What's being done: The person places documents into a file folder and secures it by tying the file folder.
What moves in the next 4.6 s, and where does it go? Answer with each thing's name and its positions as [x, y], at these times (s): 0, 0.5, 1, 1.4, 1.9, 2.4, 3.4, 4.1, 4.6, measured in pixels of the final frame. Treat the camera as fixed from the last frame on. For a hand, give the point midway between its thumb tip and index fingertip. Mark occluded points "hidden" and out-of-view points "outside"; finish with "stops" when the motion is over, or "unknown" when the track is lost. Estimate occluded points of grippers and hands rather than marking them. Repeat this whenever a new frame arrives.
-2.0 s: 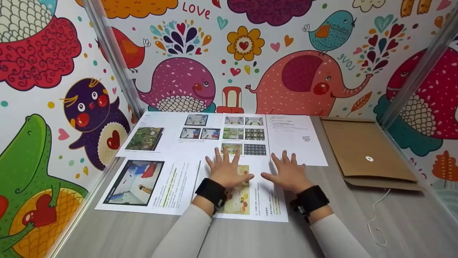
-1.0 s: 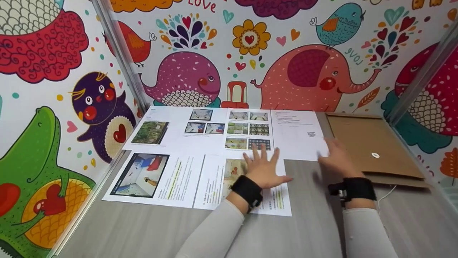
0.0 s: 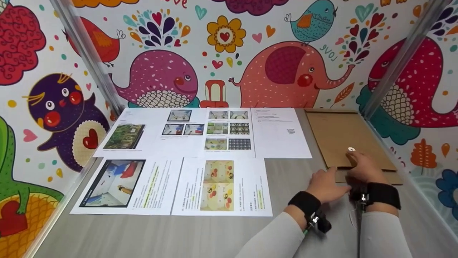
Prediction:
brown string-tie file folder: [348, 142] [352, 148] [360, 157] [359, 161] [357, 167] [358, 184] [359, 180] [361, 176] [358, 172]
left hand: [342, 180] [336, 179] [333, 184] [324, 171] [316, 170] [306, 170] [297, 164] [311, 190] [319, 199]
right hand: [346, 168] [344, 177] [341, 181] [342, 184] [337, 184] [336, 191] [328, 193] [334, 183] [337, 180]

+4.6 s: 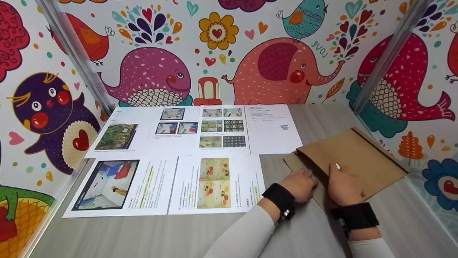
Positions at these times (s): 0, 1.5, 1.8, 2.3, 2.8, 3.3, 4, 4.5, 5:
left hand: [314, 193] [305, 184] [294, 175] [235, 156] [192, 168] [191, 172] [200, 176] [204, 175] [207, 175]
right hand: [330, 174] [325, 179] [313, 173] [274, 162] [258, 170] [254, 169] [255, 170] [255, 164] [247, 164]

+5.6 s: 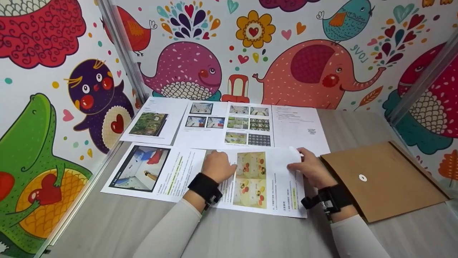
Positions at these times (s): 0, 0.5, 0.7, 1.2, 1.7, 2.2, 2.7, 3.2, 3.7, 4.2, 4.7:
document with yellow pictures: [255, 180] [267, 175] [270, 163] [273, 163] [271, 159] [275, 158] [280, 163] [285, 165] [287, 171] [296, 173] [305, 176]
left hand: [230, 168] [226, 146] [230, 144] [238, 154] [238, 153] [241, 154] [247, 156] [250, 156] [255, 160] [262, 162] [276, 165]
right hand: [288, 163] [301, 152] [307, 149] [314, 149] [348, 167] [350, 191] [355, 189] [356, 185] [352, 184] [349, 183] [345, 183]

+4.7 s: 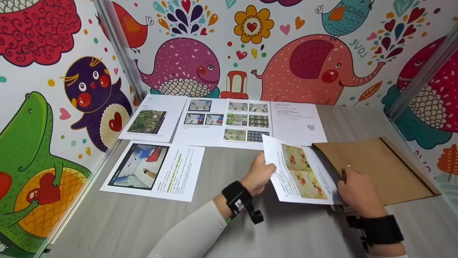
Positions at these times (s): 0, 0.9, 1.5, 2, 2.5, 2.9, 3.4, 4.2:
brown string-tie file folder: [374, 174] [362, 173] [361, 174] [360, 174] [361, 173] [365, 172] [367, 172] [359, 170]
document with yellow pictures: [305, 172] [309, 172] [309, 172] [305, 176] [303, 180] [306, 181] [311, 180] [311, 175]
left hand: [276, 162] [296, 161] [301, 163] [297, 167] [293, 178] [297, 179] [300, 178] [305, 172]
right hand: [344, 179] [332, 179] [329, 179] [329, 179] [326, 186] [332, 182] [340, 179] [335, 174]

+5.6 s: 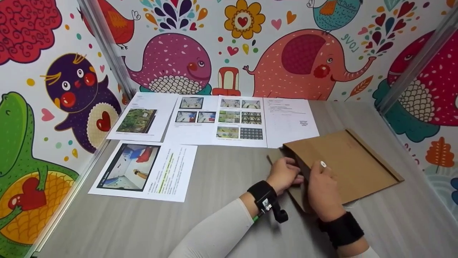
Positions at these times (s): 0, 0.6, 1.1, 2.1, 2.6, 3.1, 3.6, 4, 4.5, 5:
brown string-tie file folder: [341, 167] [358, 173] stops
document with black-framed photo and highlighted text: [145, 169] [145, 169] [145, 169] [145, 169] [145, 169] [149, 170] [157, 170] [157, 170] [162, 167] [165, 170]
left hand: [296, 170] [288, 158] [263, 149] [156, 143] [117, 160] [126, 164] [131, 164] [133, 165] [139, 165] [138, 168]
right hand: [317, 173] [321, 178] [306, 167] [213, 158] [203, 167] [201, 170] [198, 172] stops

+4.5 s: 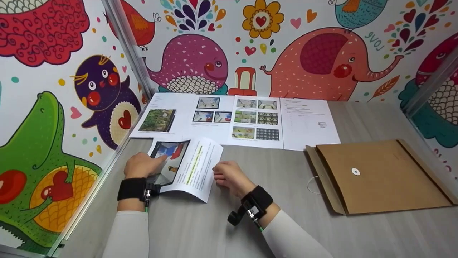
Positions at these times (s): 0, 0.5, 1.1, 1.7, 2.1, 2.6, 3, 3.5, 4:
document with black-framed photo and highlighted text: [180, 166] [182, 168] [185, 170] [195, 168] [205, 166] [213, 168] [228, 168] [261, 165] [271, 148]
left hand: [157, 163] [156, 165] [161, 169] [178, 161] [187, 159] [185, 158] [199, 158] [228, 151] [235, 142]
right hand: [213, 172] [213, 172] [214, 171] [221, 162] [226, 157] [247, 148] [271, 144] [322, 144] [331, 170]

